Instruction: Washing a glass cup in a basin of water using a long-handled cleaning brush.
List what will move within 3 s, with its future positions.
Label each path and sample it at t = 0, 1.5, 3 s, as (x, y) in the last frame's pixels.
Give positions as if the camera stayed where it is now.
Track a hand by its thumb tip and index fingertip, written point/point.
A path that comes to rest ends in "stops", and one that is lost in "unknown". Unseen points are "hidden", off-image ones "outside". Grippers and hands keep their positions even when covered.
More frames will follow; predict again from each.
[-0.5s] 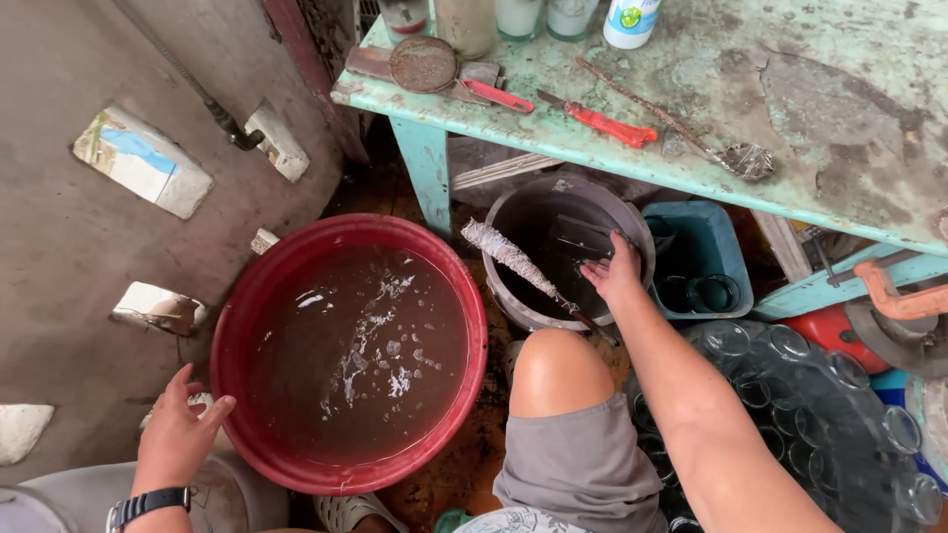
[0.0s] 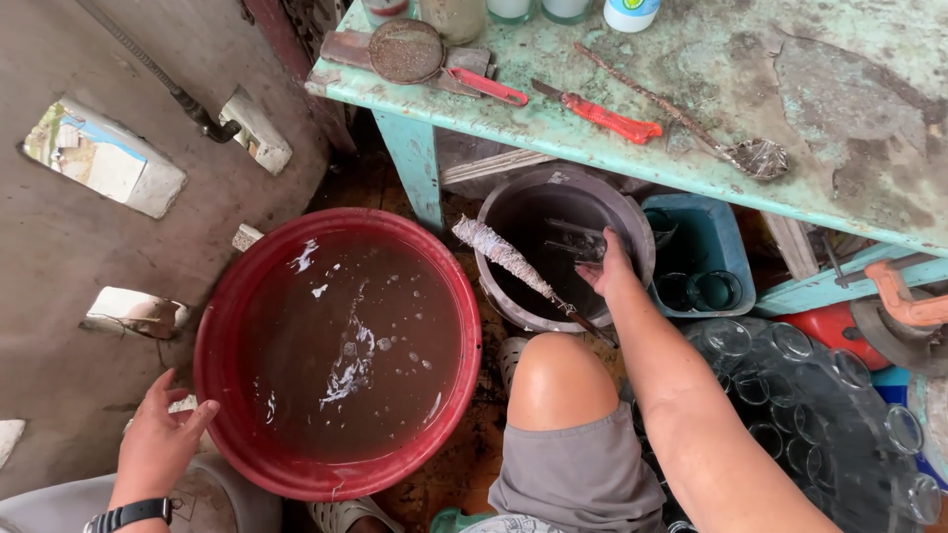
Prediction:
clear glass cup: (575, 241) (579, 263) (639, 259)
left hand: (212, 403)/(169, 372) (237, 425)/(203, 378) (232, 444)/(198, 400)
right hand: (608, 224)/(601, 249) (578, 253)/(603, 229) (618, 265)/(645, 229)

